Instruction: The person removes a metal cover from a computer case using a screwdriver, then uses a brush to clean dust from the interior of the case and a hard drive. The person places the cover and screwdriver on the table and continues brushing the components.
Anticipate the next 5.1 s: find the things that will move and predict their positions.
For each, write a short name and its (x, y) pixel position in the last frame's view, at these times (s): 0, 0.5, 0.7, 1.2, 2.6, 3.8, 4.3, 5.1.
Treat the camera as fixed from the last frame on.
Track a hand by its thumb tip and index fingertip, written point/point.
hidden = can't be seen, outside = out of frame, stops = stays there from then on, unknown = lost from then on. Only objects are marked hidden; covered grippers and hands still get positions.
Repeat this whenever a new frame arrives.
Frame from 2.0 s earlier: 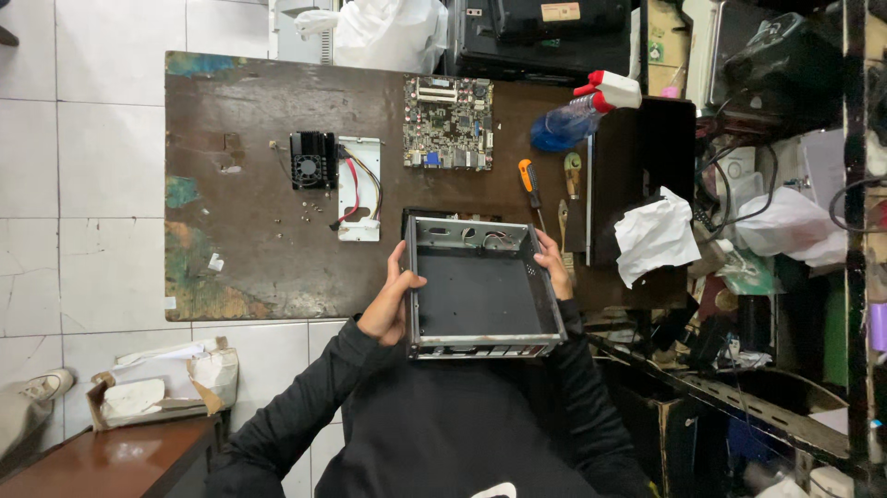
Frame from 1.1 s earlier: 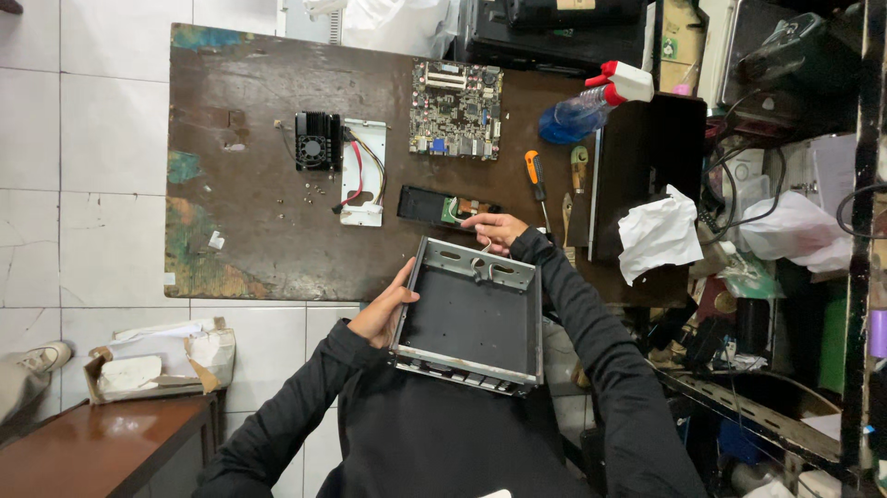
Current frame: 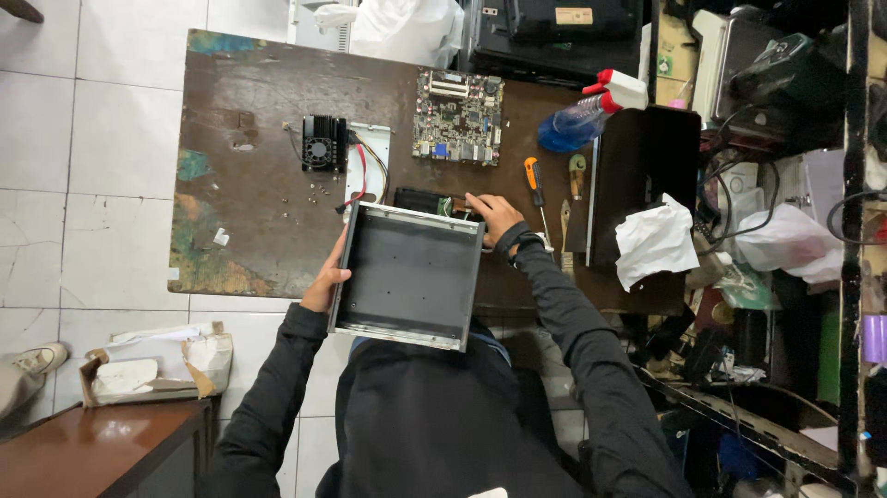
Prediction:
open metal computer case: (409, 275) (426, 264) (443, 245) (471, 225) (501, 215) stops
black front panel with circuit board and cables: (442, 206) (510, 198) (541, 194) (580, 185) (486, 217) (473, 213) (448, 233) (472, 209)
wooden-handled paintbrush: (565, 235) (565, 235) (565, 235) (565, 235) (565, 235) (565, 235) (576, 212) (567, 211)
left hand: (349, 276)/(351, 227) (376, 281)/(359, 222) (406, 265)/(388, 207) (407, 269)/(406, 212) (441, 275)/(429, 190) (435, 258)/(417, 198) (353, 210)/(399, 162) (444, 144)/(492, 157)
right hand: (465, 240)/(459, 194) (520, 244)/(511, 226) (543, 249)/(536, 226) (558, 251)/(535, 228) (519, 257)/(519, 204) (563, 232)/(581, 222) (563, 229)/(575, 206) (557, 222)/(561, 211)

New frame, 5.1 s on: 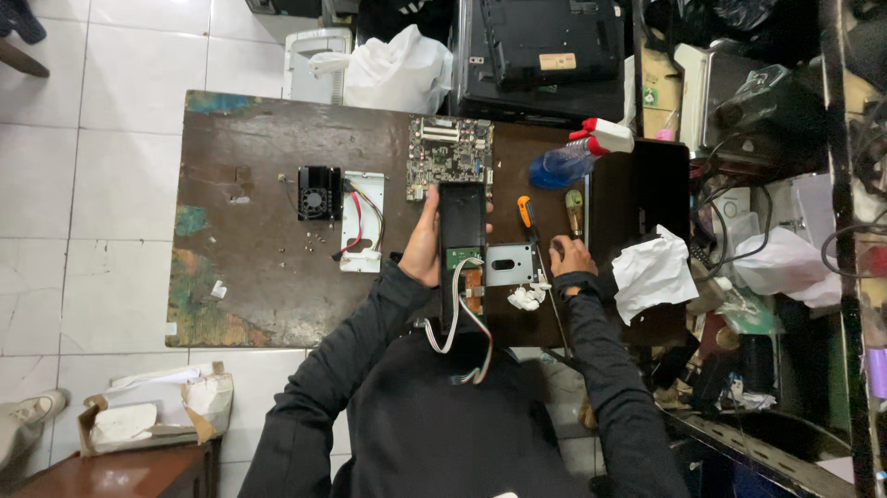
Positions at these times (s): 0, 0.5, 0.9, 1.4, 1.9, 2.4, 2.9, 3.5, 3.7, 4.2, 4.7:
wooden-handled paintbrush: (560, 250) (569, 246) (614, 271) (508, 250) (537, 217) (542, 224) (552, 219) (516, 258) (524, 256) (503, 270) (537, 296)
left hand: (433, 195)/(481, 205) (440, 197)/(490, 210) (446, 197)/(493, 213) (450, 201)/(494, 217) (452, 205)/(495, 223) (453, 204)/(493, 227) (450, 203)/(490, 223) (448, 201)/(493, 216) (452, 198)/(494, 217) (441, 195)/(486, 211) (447, 196)/(493, 214)
right hand: (551, 256)/(555, 245) (558, 248)/(565, 237) (673, 306)/(679, 283) (486, 263)/(483, 250) (494, 229)/(498, 221) (521, 226)/(528, 227) (524, 216)/(525, 218) (492, 248)/(491, 246) (501, 256)/(500, 252) (474, 268)/(477, 264) (510, 285)/(513, 280)

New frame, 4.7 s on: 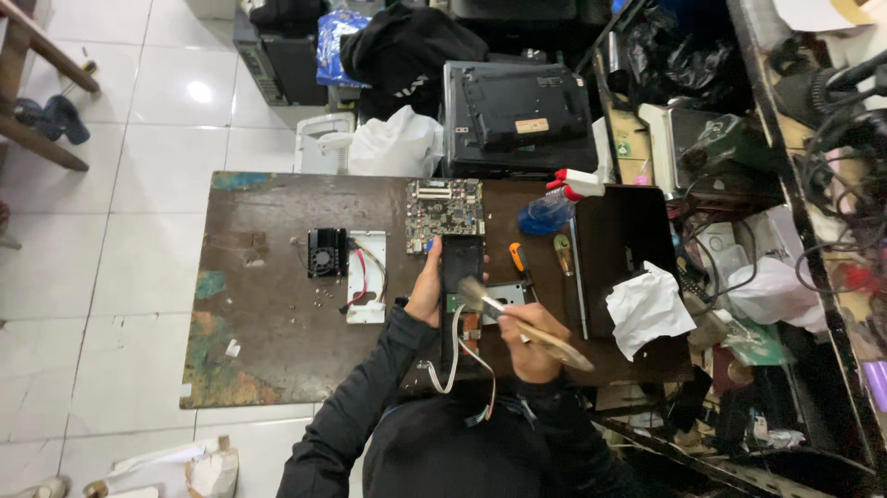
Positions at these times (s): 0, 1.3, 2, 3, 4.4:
wooden-handled paintbrush: (527, 328) (483, 355) (510, 371) (520, 391) (519, 357)
right hand: (501, 320)/(503, 315) (455, 342)/(458, 341) (491, 355)/(484, 356) (496, 366)/(496, 381) (473, 345)/(479, 366)

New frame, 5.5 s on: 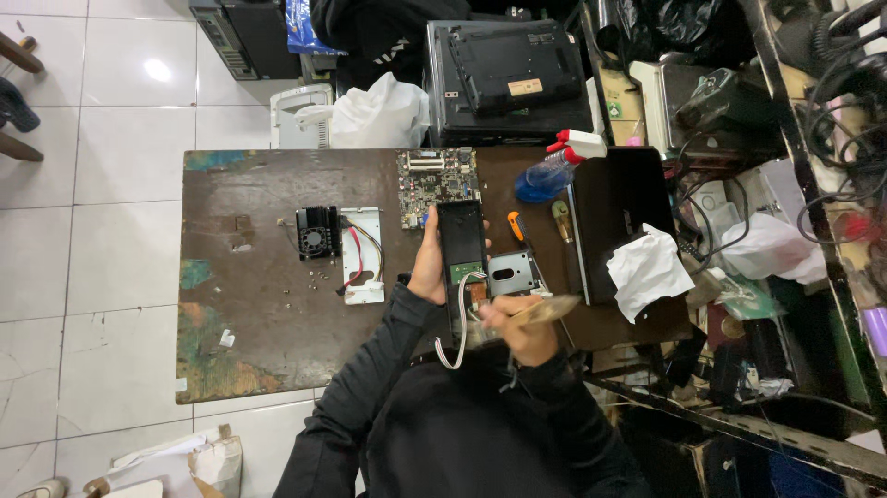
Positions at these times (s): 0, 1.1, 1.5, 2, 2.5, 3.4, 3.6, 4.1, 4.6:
wooden-handled paintbrush: (525, 317) (589, 286) (501, 289) (530, 275) (533, 269) (532, 260) (515, 251) (524, 237) (539, 263)
right hand: (483, 317)/(489, 339) (583, 266)/(558, 282) (465, 274)/(468, 283) (507, 263)/(491, 283) (510, 254)/(500, 268) (507, 243)/(501, 244) (487, 233)/(478, 242) (497, 222)/(488, 235) (517, 244)/(502, 258)

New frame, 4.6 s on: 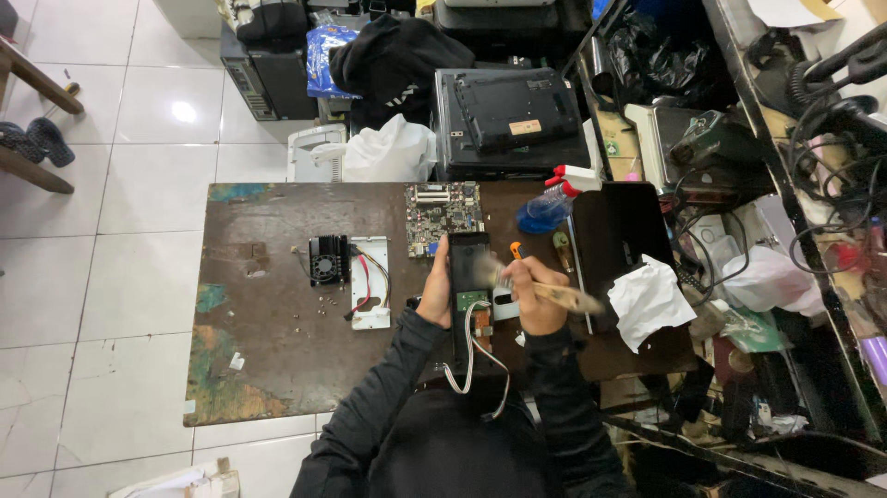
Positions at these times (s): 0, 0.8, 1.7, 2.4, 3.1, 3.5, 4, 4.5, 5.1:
wooden-handled paintbrush: (538, 288) (521, 289) (548, 303) (533, 301) (519, 314) (522, 281) (539, 285) (549, 303) (510, 324)
right hand: (516, 269)/(503, 283) (503, 273)/(493, 280) (536, 281)/(519, 293) (518, 279)/(504, 290) (501, 291)/(497, 303) (509, 262)/(506, 274) (524, 266)/(517, 271) (532, 281)/(525, 295) (482, 304)/(484, 318)

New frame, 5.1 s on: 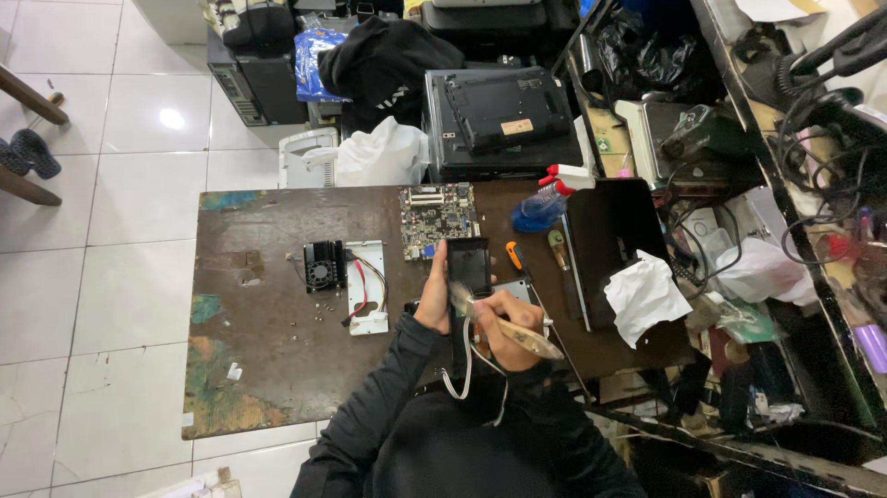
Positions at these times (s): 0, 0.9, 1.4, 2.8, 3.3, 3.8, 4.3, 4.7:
wooden-handled paintbrush: (506, 326) (505, 339) (549, 341) (551, 370) (525, 369) (547, 387) (536, 386) (551, 342)
right hand: (477, 308)/(480, 322) (478, 320)/(479, 338) (530, 320)/(524, 326) (534, 353)/(521, 361) (491, 351)/(494, 357) (510, 377)/(514, 383) (498, 368)/(504, 381) (540, 331)/(527, 352)

